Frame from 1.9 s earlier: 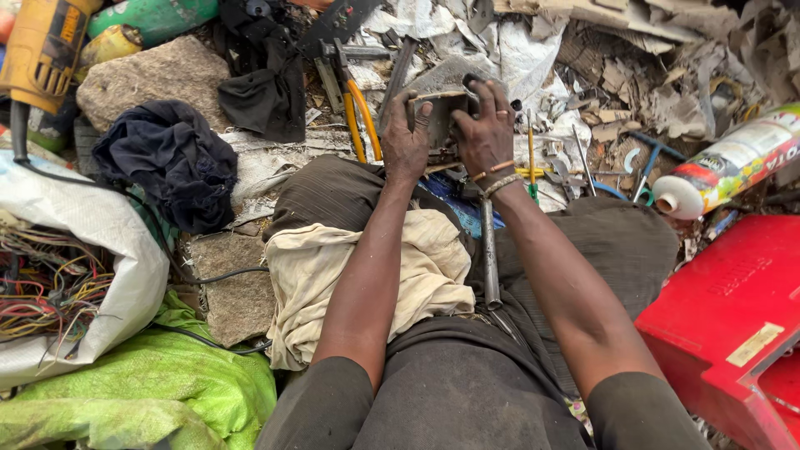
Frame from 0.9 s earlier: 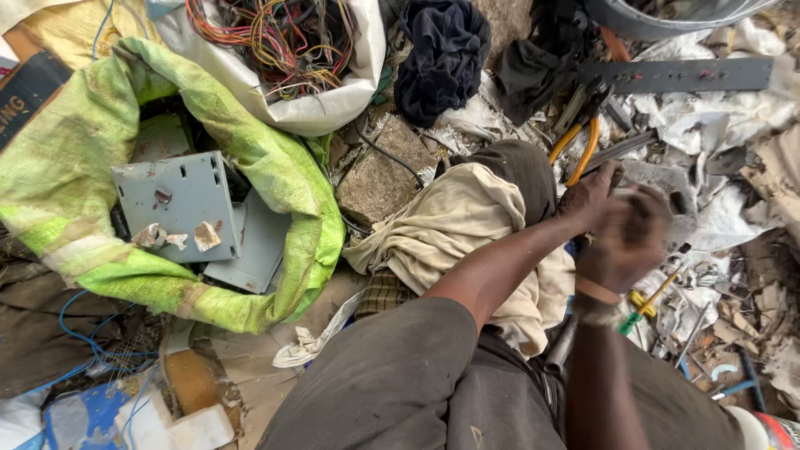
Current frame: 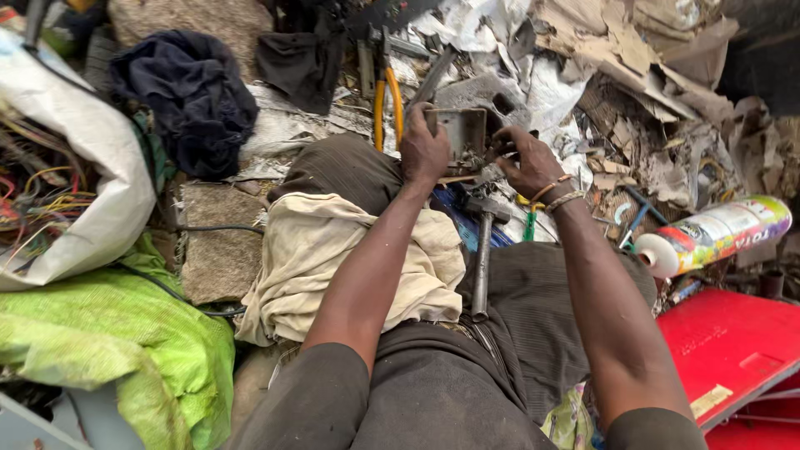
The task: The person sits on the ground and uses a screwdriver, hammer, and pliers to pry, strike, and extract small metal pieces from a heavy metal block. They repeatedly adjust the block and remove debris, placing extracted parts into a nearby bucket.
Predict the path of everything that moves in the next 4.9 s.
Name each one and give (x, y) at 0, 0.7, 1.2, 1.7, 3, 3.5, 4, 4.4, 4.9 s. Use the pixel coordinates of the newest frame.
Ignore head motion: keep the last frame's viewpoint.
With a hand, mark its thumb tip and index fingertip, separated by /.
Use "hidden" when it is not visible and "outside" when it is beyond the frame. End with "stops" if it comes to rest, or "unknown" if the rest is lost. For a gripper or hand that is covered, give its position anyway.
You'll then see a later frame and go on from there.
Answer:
square metal casing: (458, 138) (472, 120) (421, 152) (458, 121) (452, 140) (450, 151) (450, 161) (476, 170) (451, 184)
hammer with steel handle: (482, 254) (485, 247) (495, 212) (475, 195) (555, 143) (493, 272) (459, 253) stops
left hand: (440, 122)/(424, 105) (461, 117)/(451, 99) (423, 118)/(402, 116) (443, 96)/(436, 104) (437, 114)/(433, 111) (441, 109)/(433, 111) (441, 115)/(433, 109) (463, 125)/(465, 122) (314, 266)/(286, 239)
right hand: (502, 159)/(499, 142) (476, 237)/(493, 228) (471, 250)/(501, 221) (470, 214)/(493, 181) (532, 207)/(561, 179) (485, 257)/(483, 250) (619, 222)/(623, 219) (565, 197)/(551, 192) (475, 200)/(469, 189)

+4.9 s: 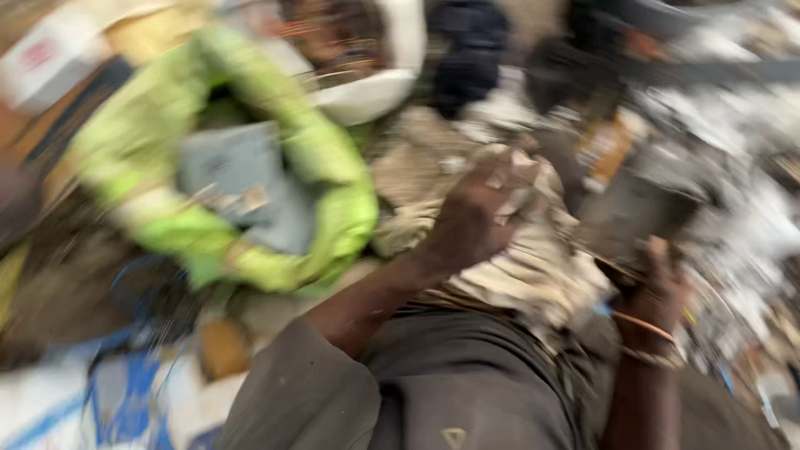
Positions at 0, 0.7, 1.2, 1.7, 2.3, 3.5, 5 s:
hammer with steel handle: (594, 289) (594, 289) (594, 289) (594, 289) (594, 289) (594, 289) (694, 256)
small metal part with copper winding: hidden hidden hidden (721, 314) (693, 255) (692, 231) (616, 209)
green woven sack: (225, 169) (230, 175) (280, 179) stops
left hand: (506, 200)/(505, 167) (62, 192)/(49, 184) (287, 181)/(281, 161) (438, 302)/(446, 301) (679, 238)/(699, 221) (690, 243)/(694, 227) (610, 207)/(595, 206)
right hand: (653, 242)/(649, 233) (310, 185)/(292, 153) (703, 290)/(724, 275) (704, 324)/(731, 323) (685, 274)/(696, 257) (672, 245)/(680, 240) (636, 275)/(682, 270)

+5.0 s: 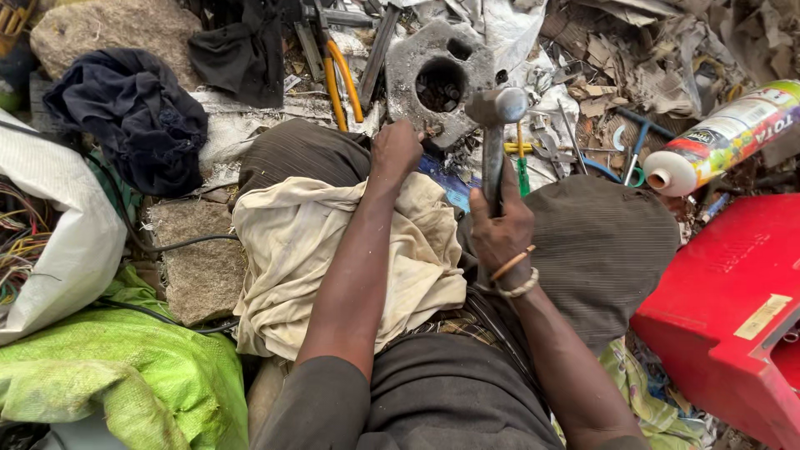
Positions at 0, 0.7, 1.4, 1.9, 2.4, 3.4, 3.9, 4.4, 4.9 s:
hammer with steel handle: (494, 156) (470, 157) (465, 249) (465, 249) (465, 249) (465, 249) (464, 242) (469, 244) (467, 268)
small metal part with copper winding: (426, 131) (432, 135) (425, 101) (393, 93) (413, 120) (461, 182) (437, 150) (438, 153) (469, 190)
left hand: (421, 134)/(410, 141) (412, 144)/(412, 145) (418, 110)/(417, 105) (397, 90)/(389, 84) (390, 108)/(400, 92) (454, 185)/(457, 175) (447, 153)/(439, 142) (444, 156)/(441, 149) (464, 190)/(466, 184)
right hand: (474, 192)/(501, 158) (463, 182)/(484, 151) (447, 141)/(457, 126) (439, 129)/(439, 122) (470, 103)/(432, 66) (466, 197)/(466, 182) (442, 235)/(456, 238) (448, 245)/(464, 237) (465, 205)/(475, 183)

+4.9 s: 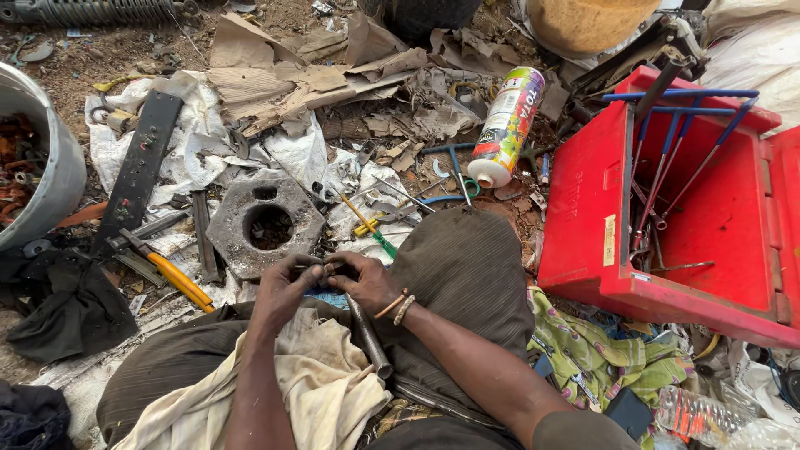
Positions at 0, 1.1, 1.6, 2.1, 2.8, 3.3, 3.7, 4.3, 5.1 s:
hammer with steel handle: (366, 328) (368, 314) (371, 283) (323, 250) (332, 245) (337, 253) (335, 246) (328, 247) (336, 238)
small metal part with copper winding: (325, 267) (274, 241) (275, 225) (278, 224) (280, 226) (283, 229) (280, 235) stops
left hand: (319, 271)/(321, 264) (283, 246)/(280, 237) (269, 233)/(269, 221) (268, 238)/(269, 222) (270, 243)/(273, 227) (276, 238)/(273, 228) (274, 231)/(268, 225) (275, 238)/(270, 226) (269, 247)/(269, 236)
right hand: (328, 282)/(326, 259) (343, 299)/(360, 284) (352, 274)/(356, 271) (322, 271)/(324, 223) (328, 270)/(332, 227) (332, 267)/(334, 224) (329, 268)/(332, 222) (319, 270)/(323, 225) (325, 271)/(326, 226)

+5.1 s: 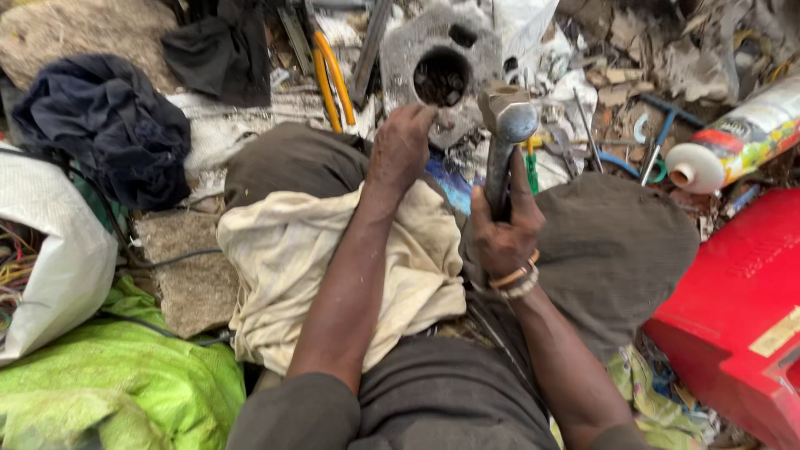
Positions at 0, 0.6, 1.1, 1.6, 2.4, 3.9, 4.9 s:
hammer with steel handle: (501, 162) (491, 176) (484, 178) (472, 220) (468, 242) stops
small metal part with copper winding: (442, 120) (440, 126) (446, 127) (443, 100) (267, 70) (441, 120) (438, 119)
long dark metal bar: (370, 48) (370, 48) (370, 48) (370, 48) hidden (464, 146) (479, 154)
left hand: (426, 123)/(433, 112) (439, 117)/(429, 119) (439, 120)/(427, 125) (431, 85)/(424, 87) (284, 76)/(280, 62) (443, 121)/(438, 108) (438, 124)/(434, 103)
right hand: (473, 188)/(508, 146) (471, 192)/(506, 150) (464, 194)/(495, 151) (465, 208)/(467, 188) (349, 92)/(348, 89) (478, 174)/(486, 147) (481, 182)/(490, 157)

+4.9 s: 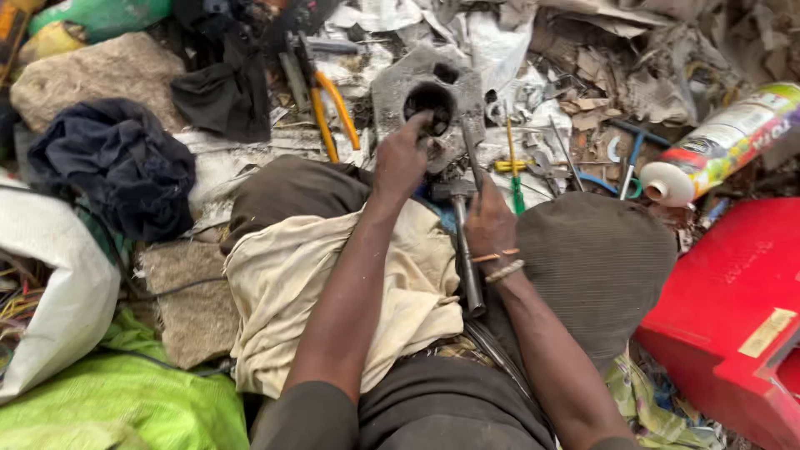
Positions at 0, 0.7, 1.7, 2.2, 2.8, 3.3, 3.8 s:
long dark metal bar: (472, 156) (478, 124) (476, 119) (457, 142) (475, 136) (454, 146) (452, 138)
left hand: (431, 130)/(427, 110) (429, 126)/(421, 131) (433, 121)/(420, 135) (434, 124)/(420, 136) (433, 126)/(424, 129) (432, 130)/(427, 127) (429, 136)/(429, 126)

